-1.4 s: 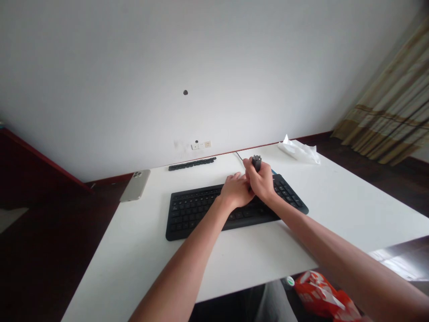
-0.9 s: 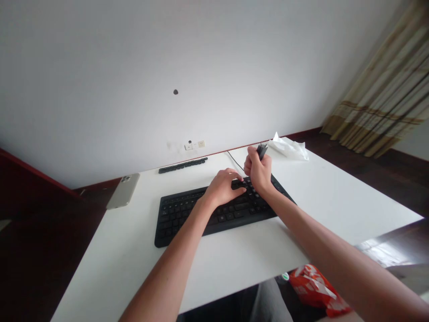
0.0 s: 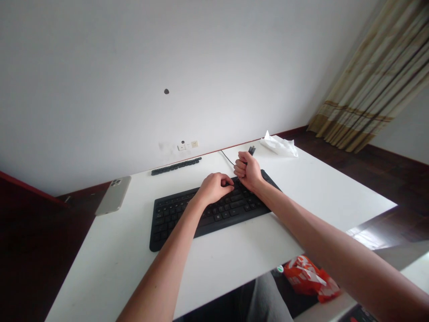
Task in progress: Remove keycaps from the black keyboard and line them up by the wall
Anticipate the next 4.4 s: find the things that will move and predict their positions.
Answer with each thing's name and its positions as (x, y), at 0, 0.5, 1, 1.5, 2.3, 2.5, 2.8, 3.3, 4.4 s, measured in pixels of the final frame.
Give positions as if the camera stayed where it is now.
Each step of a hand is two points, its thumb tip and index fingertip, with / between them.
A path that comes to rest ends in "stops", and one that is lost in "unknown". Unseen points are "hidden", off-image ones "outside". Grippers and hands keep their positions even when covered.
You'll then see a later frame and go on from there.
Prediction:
dark gray keycap puller: (249, 155) (252, 155) (249, 156) (246, 160) (239, 169) (240, 169) (243, 168) (244, 167) (256, 153)
left hand: (232, 187)/(233, 186) (237, 190)/(233, 185) (232, 190)/(233, 185) (240, 188)/(238, 181) (237, 185)/(237, 177) (236, 185)/(237, 179) (237, 185)/(237, 181) (241, 185)/(238, 179) (245, 181)/(236, 164)
right hand: (238, 153)/(248, 162) (240, 153)/(250, 162) (237, 154)/(247, 163) (234, 155)/(241, 168) (228, 163)/(239, 176) (230, 162)/(240, 176) (232, 161)/(239, 176) (232, 161)/(238, 175) (243, 145)/(249, 159)

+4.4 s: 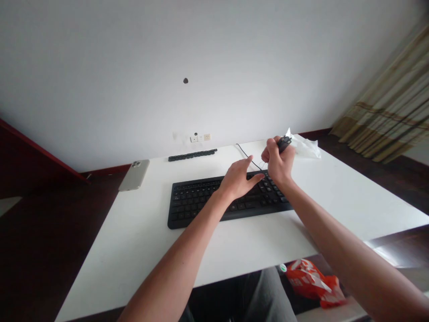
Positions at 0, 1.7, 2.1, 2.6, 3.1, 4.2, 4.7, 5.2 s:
dark gray keycap puller: (281, 148) (165, 154) (166, 154) (183, 156) (191, 157) (190, 164) (186, 170) (187, 171)
left hand: (264, 175)/(255, 158) (167, 161)/(169, 172) (168, 161)/(170, 172) (182, 165)/(184, 166) (189, 168)/(188, 170) (174, 200)/(177, 196) stops
right hand: (268, 138)/(272, 153) (224, 152)/(220, 153) (222, 151)/(218, 152) (184, 166)/(186, 160) (182, 157)/(188, 166) (178, 177)/(183, 171) (177, 186)/(179, 183) (177, 186)/(179, 184)

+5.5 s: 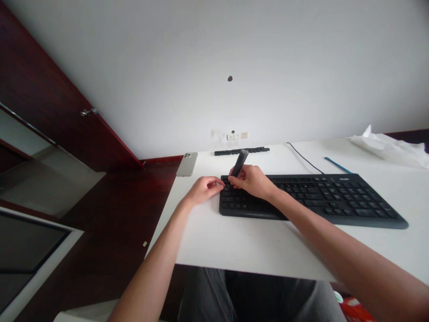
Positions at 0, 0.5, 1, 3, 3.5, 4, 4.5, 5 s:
dark gray keycap puller: (239, 165) (238, 168) (233, 168) (245, 160) (244, 163) (252, 156) stops
left hand: (222, 187)/(224, 188) (222, 187)/(224, 187) (226, 188)/(227, 182) (234, 181)/(241, 176) (225, 180)/(230, 175) (224, 188)/(231, 187) stops
right hand: (230, 179)/(231, 180) (228, 182)/(228, 184) (224, 180)/(227, 184) (231, 171)/(231, 173) (236, 166)/(236, 169) (244, 160)/(244, 162) stops

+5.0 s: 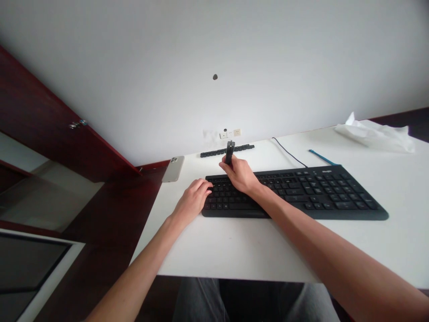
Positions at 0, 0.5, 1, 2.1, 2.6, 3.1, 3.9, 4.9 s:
dark gray keycap puller: (229, 156) (225, 159) (219, 163) (220, 161) (222, 160) (223, 158) (219, 164) (211, 174)
black keycap: hidden hidden (211, 187) (196, 182) (202, 161) stops
left hand: (210, 191)/(214, 188) (209, 190)/(215, 188) (209, 188)/(211, 189) (196, 185)/(199, 183) (201, 163)/(203, 163) (202, 161)/(204, 158) (205, 193)/(209, 192) (205, 195)/(209, 193)
right hand: (221, 163)/(222, 165) (217, 168)/(219, 171) (213, 176)/(216, 182) (213, 173)/(216, 178) (214, 172)/(217, 177) (215, 171)/(218, 177) (213, 175)/(218, 183) (209, 186)/(211, 192)

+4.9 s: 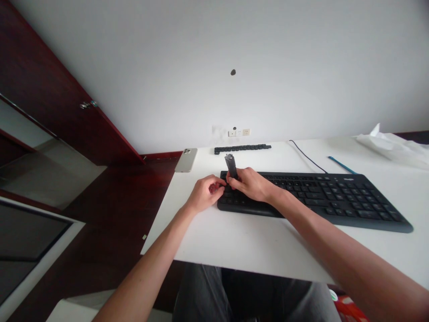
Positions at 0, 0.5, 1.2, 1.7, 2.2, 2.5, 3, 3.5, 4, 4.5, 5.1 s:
dark gray keycap puller: (232, 168) (224, 182) (237, 165) (234, 166) (237, 172) (226, 174) (221, 181) (231, 169) (246, 157) (231, 169) (226, 180)
left hand: (222, 188)/(226, 187) (225, 188)/(221, 190) (225, 189)/(227, 188) (226, 192)/(228, 188) (227, 191)/(226, 190) (227, 191)/(226, 190) (239, 194)/(242, 185) (236, 183)/(242, 175) (228, 180)/(232, 171) (223, 188)/(229, 187) (218, 187)/(221, 190)
right hand: (229, 180)/(230, 186) (230, 183)/(231, 185) (227, 180)/(229, 186) (226, 181)/(226, 189) (223, 185)/(230, 192) (226, 191)/(226, 190) (229, 187)/(221, 184) (230, 176)/(238, 182) (240, 163)/(248, 173) (229, 175)/(236, 182) (226, 185)/(230, 188)

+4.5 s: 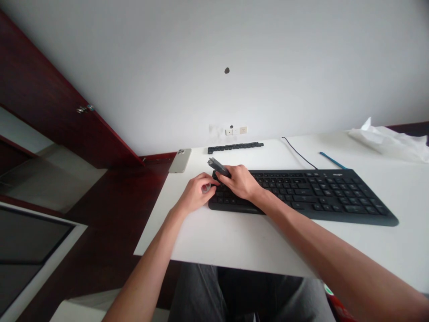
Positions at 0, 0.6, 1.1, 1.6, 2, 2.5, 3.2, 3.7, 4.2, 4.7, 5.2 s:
dark gray keycap puller: (221, 169) (216, 180) (218, 169) (217, 172) (219, 171) (225, 165) (220, 173) (219, 172) (222, 169) (238, 154) (236, 155)
left hand: (214, 188)/(219, 186) (209, 187)/(211, 190) (214, 192)/(216, 189) (226, 185)/(234, 173) (226, 185)/(235, 178) (210, 182)/(221, 173) (211, 184)/(217, 188) (229, 190)/(232, 175) (225, 183)/(231, 171) (213, 184)/(222, 174) (219, 190)/(220, 187)
right hand: (218, 175)/(226, 181) (215, 184)/(220, 188) (213, 177)/(222, 188) (215, 178)/(224, 185) (218, 177)/(224, 183) (219, 169)/(229, 179) (214, 180)/(223, 187) (218, 180)/(225, 185) (216, 175)/(226, 182) (228, 158)/(234, 171) (227, 158)/(234, 171)

